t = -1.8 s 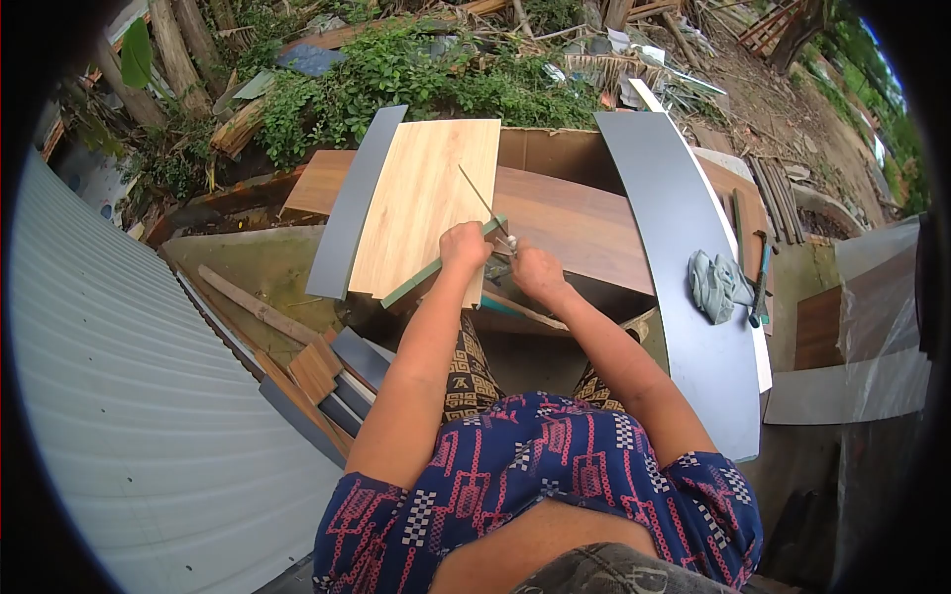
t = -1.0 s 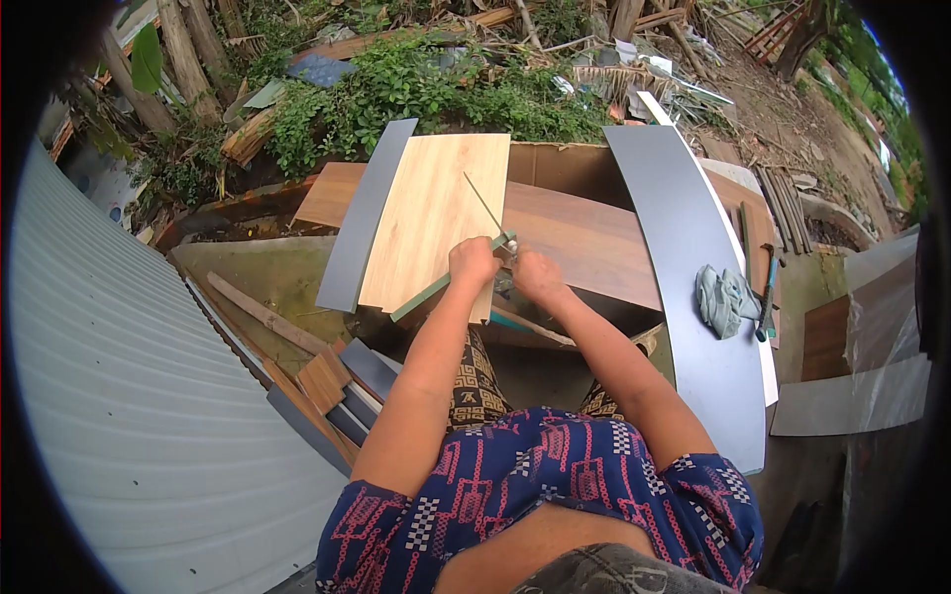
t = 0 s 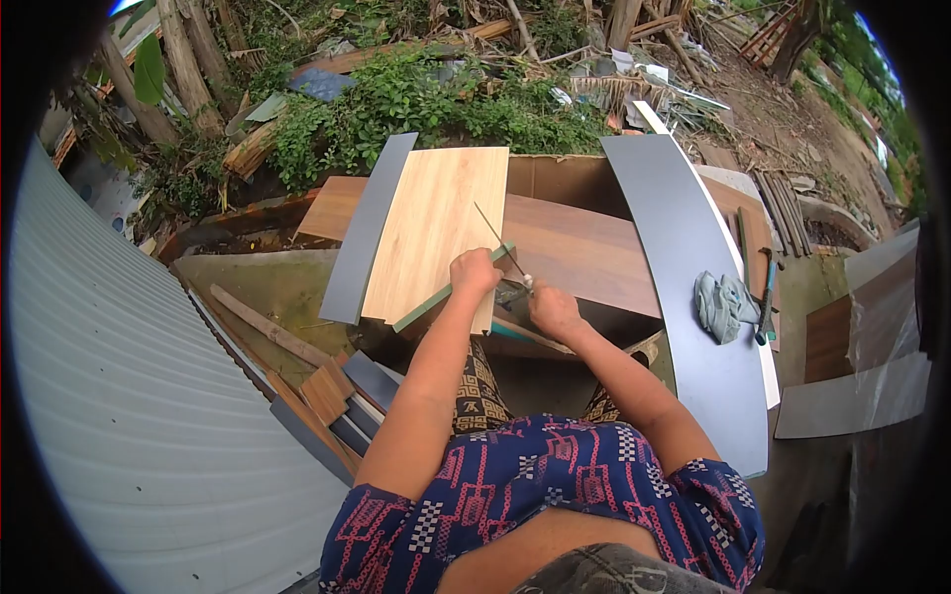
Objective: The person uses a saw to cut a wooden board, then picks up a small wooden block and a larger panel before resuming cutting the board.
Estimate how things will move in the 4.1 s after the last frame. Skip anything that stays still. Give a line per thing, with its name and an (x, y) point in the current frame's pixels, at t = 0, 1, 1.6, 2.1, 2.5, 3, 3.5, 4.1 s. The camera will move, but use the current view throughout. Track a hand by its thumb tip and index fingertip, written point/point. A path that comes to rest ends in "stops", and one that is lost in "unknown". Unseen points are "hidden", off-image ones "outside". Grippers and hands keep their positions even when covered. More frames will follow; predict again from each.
hand saw: (517, 264) (537, 293) (507, 248) (538, 295) (510, 253) (528, 282) (517, 262) (514, 257)
right hand: (532, 296)/(541, 291) (554, 327)/(565, 320) (521, 278)/(527, 272) (556, 330)/(567, 322) (525, 285)/(532, 278) (546, 316)/(554, 309) (532, 294)/(539, 288) (533, 286)/(537, 281)

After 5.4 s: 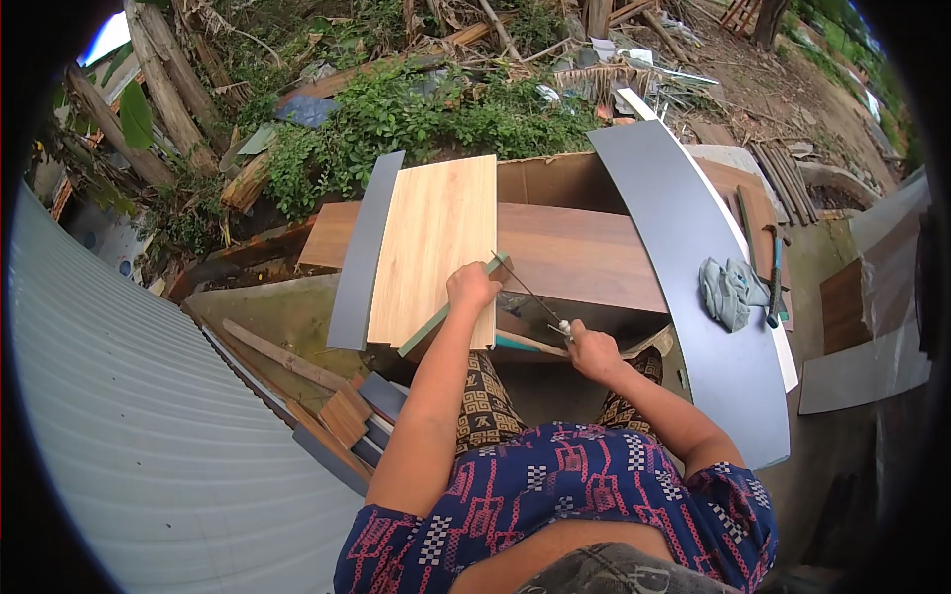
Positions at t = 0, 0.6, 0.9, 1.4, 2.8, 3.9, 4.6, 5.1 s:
hand saw: (547, 309) (506, 267) (549, 310) (499, 259) (536, 297) (513, 273) (538, 299) (526, 288)
right hand: (569, 339)/(577, 331) (528, 297)/(534, 290) (572, 342)/(580, 333) (516, 286)/(523, 278) (560, 331)/(567, 323) (535, 304)/(541, 296) (566, 330)/(570, 322) (552, 318)/(557, 310)

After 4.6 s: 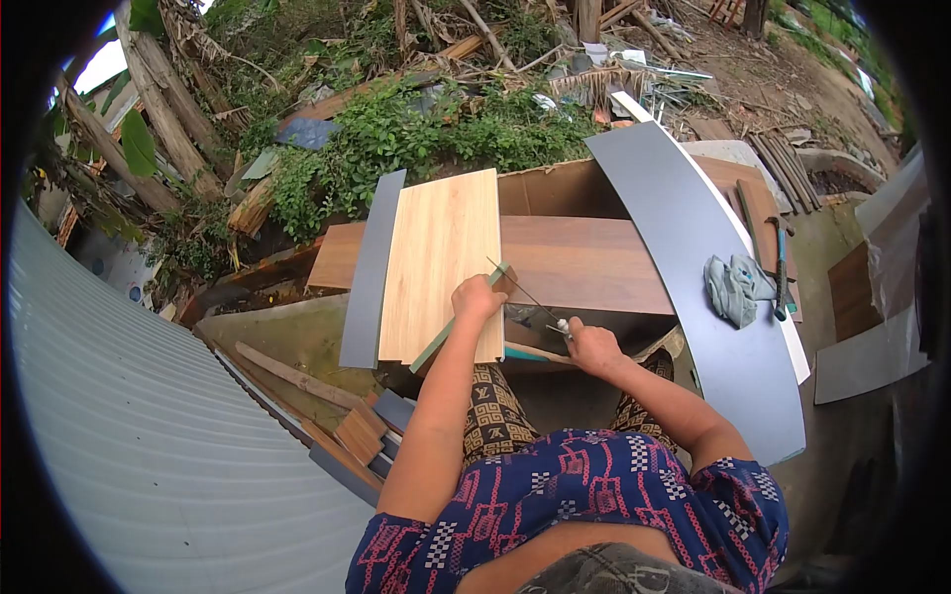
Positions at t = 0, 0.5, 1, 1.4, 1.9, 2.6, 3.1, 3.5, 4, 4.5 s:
hand saw: (544, 309) (532, 299) (515, 282) (539, 305) (509, 277) (537, 303) (535, 301) (523, 288) (549, 311) (504, 273)
right hand: (572, 338)/(577, 330) (558, 327)/(563, 319) (541, 308)/(542, 301) (564, 333)/(569, 325) (534, 302)/(534, 295) (563, 332)/(568, 324) (564, 328)/(566, 319) (549, 316)/(551, 307) (573, 341)/(579, 332) (526, 298)/(530, 292)

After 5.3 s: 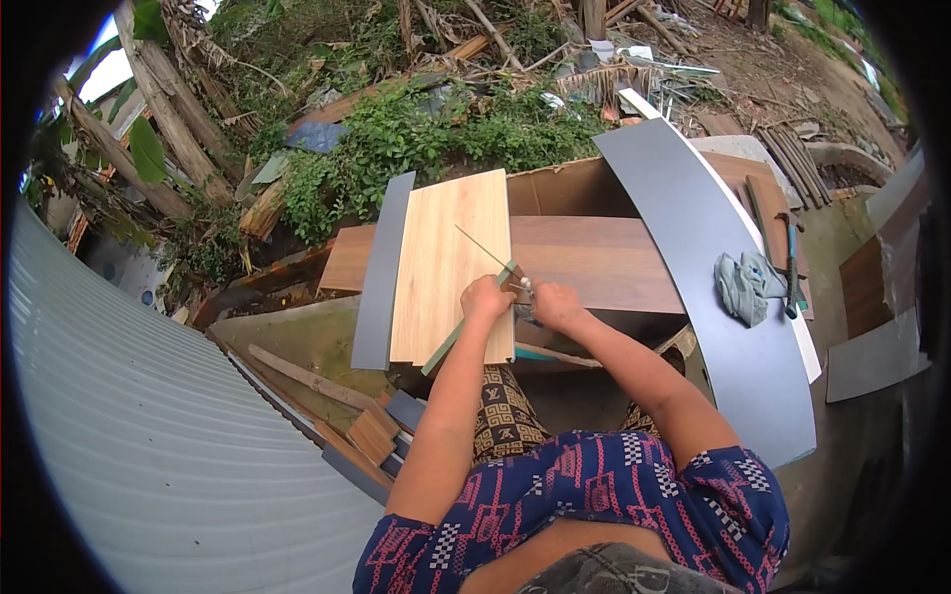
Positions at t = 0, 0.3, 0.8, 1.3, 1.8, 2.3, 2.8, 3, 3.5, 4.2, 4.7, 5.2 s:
hand saw: (514, 275) (538, 298) (523, 283) (562, 314) (515, 274) (559, 312) (522, 282) (556, 311) (517, 276) (540, 296) (542, 301) (518, 276)
right hand: (539, 300)/(541, 293) (564, 328)/(570, 318) (549, 309)/(552, 302) (589, 344)/(595, 334) (538, 299)/(541, 295) (586, 343)/(594, 335) (546, 311)/(551, 303) (581, 341)/(588, 332) (541, 303)/(544, 295) (568, 326)/(571, 315) (571, 331)/(574, 323) (542, 303)/(543, 298)

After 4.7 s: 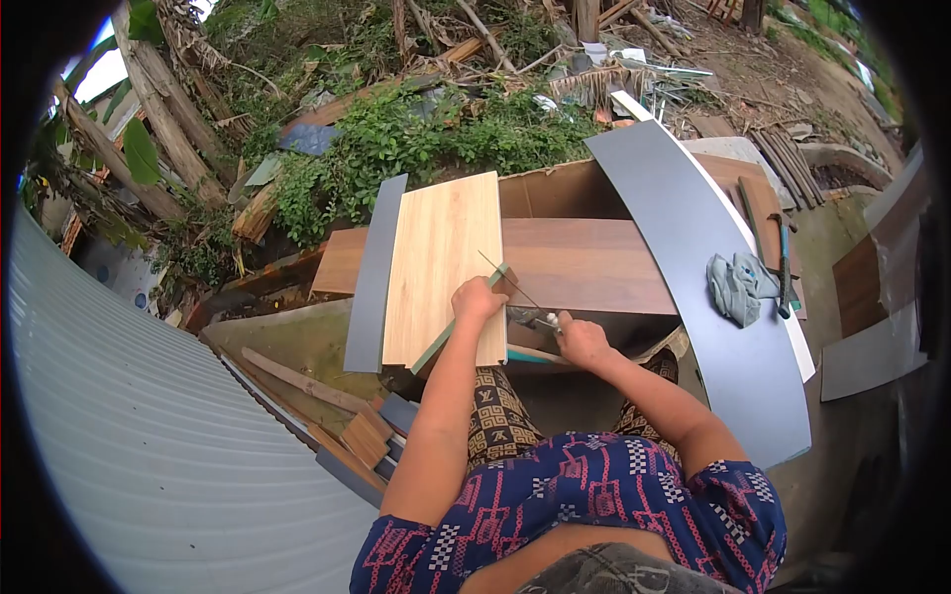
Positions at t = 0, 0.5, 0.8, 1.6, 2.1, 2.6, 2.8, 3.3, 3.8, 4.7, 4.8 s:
hand saw: (535, 303) (510, 278) (523, 292) (511, 279) (538, 305) (536, 304) (548, 312) (512, 284) (526, 294) (527, 295) (516, 284)
right hand: (564, 333)/(566, 325) (534, 305)/(536, 300) (548, 322)/(552, 313) (533, 309)/(537, 301) (567, 334)/(570, 326) (562, 334)/(568, 326) (575, 341)/(581, 333) (535, 313)/(540, 306) (549, 323)/(556, 314) (549, 325)/(557, 315) (539, 313)/(543, 304)

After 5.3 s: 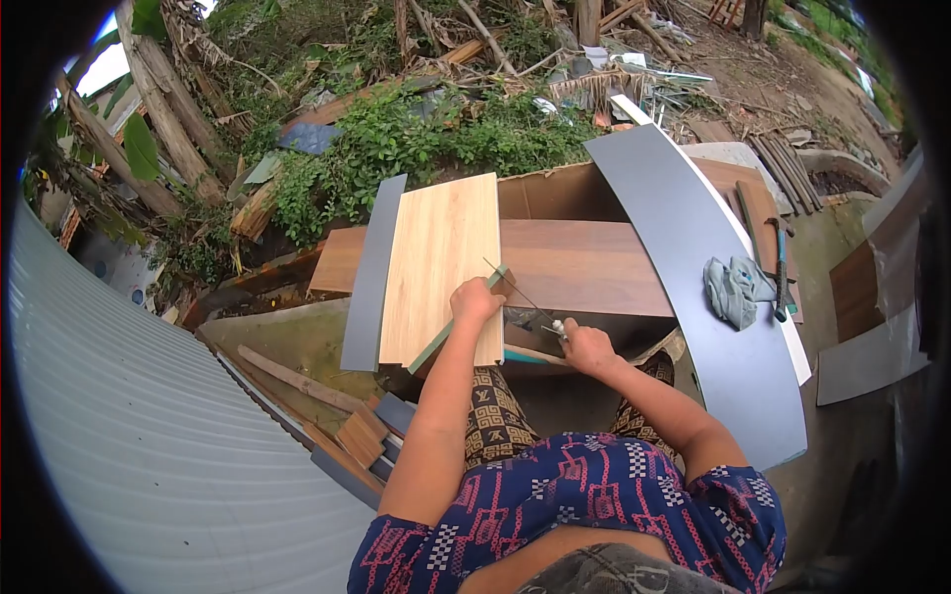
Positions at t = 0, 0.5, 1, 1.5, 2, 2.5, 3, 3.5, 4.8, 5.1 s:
hand saw: (539, 309) (513, 285) (520, 291) (535, 307) (507, 279) (532, 300) (511, 283) (520, 291) stops
right hand: (565, 341)/(572, 332) (534, 315)/(540, 308) (544, 319)/(548, 312) (561, 338)/(566, 329) (527, 306)/(531, 299) (554, 332)/(562, 322) (530, 314)/(536, 305) (541, 322)/(548, 313) (539, 322)/(543, 314) (548, 325)/(551, 318)

